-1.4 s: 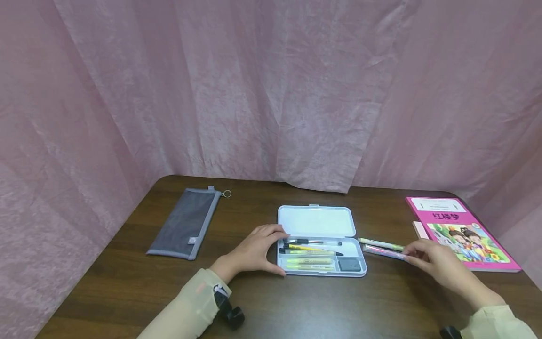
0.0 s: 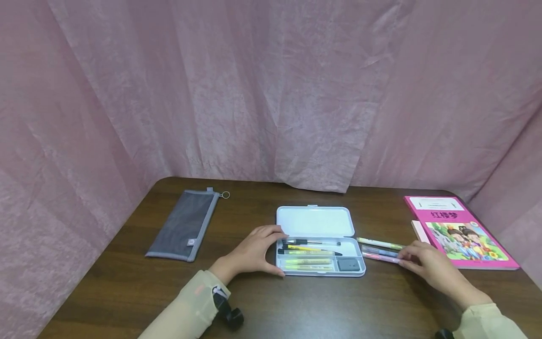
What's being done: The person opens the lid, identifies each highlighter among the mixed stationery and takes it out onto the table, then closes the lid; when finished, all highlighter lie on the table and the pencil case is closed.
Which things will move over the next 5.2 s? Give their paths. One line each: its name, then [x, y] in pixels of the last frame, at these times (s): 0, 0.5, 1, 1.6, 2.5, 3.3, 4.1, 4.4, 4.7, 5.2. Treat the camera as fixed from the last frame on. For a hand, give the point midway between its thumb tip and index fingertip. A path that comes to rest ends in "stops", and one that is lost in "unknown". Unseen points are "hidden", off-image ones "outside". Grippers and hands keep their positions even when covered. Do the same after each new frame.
right hand: [394, 261] [394, 262] [396, 259] [388, 244] [355, 239] [328, 246] [320, 252] stops

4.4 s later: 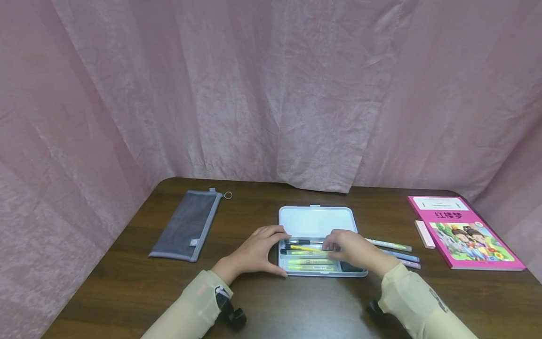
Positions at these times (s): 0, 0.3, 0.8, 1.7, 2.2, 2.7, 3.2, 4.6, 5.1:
pale yellow highlighter: [311, 261] [311, 258] [313, 252] [325, 243] [339, 241] [355, 243] [371, 250] [393, 266] [394, 267]
right hand: [322, 253] [322, 253] [325, 252] [339, 245] [354, 245] [370, 247] [386, 256] [408, 271] [408, 273]

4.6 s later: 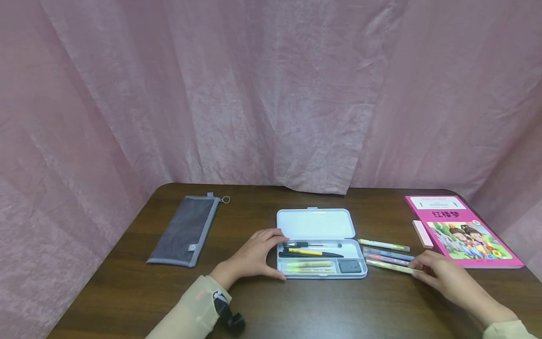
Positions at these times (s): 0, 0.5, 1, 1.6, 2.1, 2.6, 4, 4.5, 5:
right hand: [407, 272] [406, 273] [407, 274] [408, 264] [393, 247] [363, 246] [320, 270] stops

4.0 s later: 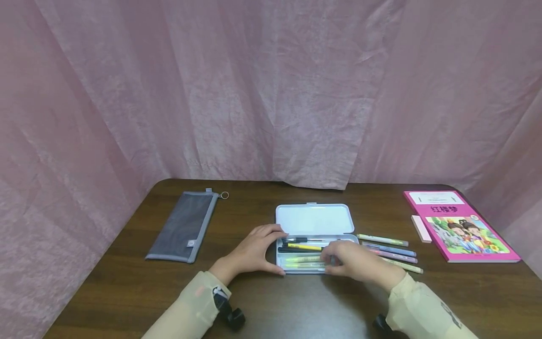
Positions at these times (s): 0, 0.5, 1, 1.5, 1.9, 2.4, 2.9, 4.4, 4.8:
pale yellow highlighter: [307, 266] [307, 266] [307, 267] [307, 266] [307, 266] [309, 263] [317, 255] [383, 259] [391, 263]
right hand: [319, 266] [318, 268] [319, 269] [319, 268] [319, 266] [323, 261] [335, 255] [396, 263] [406, 268]

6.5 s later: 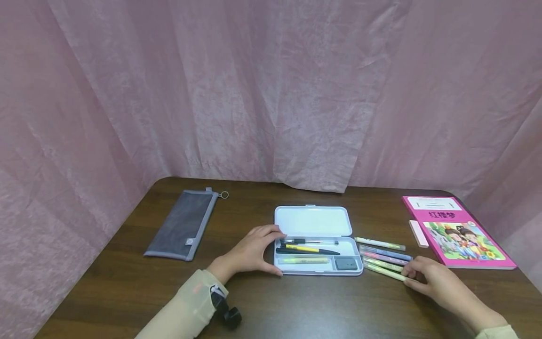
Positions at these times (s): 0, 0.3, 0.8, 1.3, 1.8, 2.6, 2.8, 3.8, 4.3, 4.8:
pale yellow highlighter: [389, 272] [390, 273] [402, 278] stops
right hand: [399, 278] [401, 278] [397, 265] [385, 255] [364, 246] [325, 254] [318, 257] [311, 263] stops

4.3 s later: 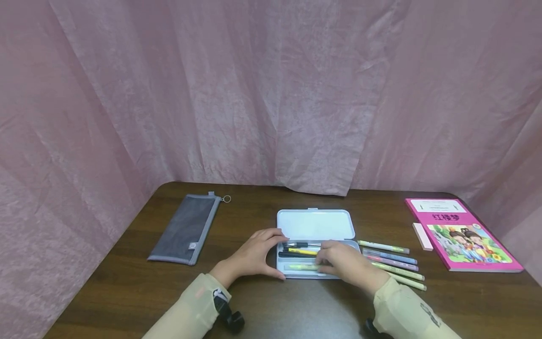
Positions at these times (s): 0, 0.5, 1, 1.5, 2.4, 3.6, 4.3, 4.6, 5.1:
pale yellow highlighter: [309, 267] [310, 268] [313, 265] [318, 260] [348, 242] [377, 235] [380, 238] stops
right hand: [315, 267] [315, 266] [318, 262] [325, 257] [359, 242] [382, 237] [384, 240] stops

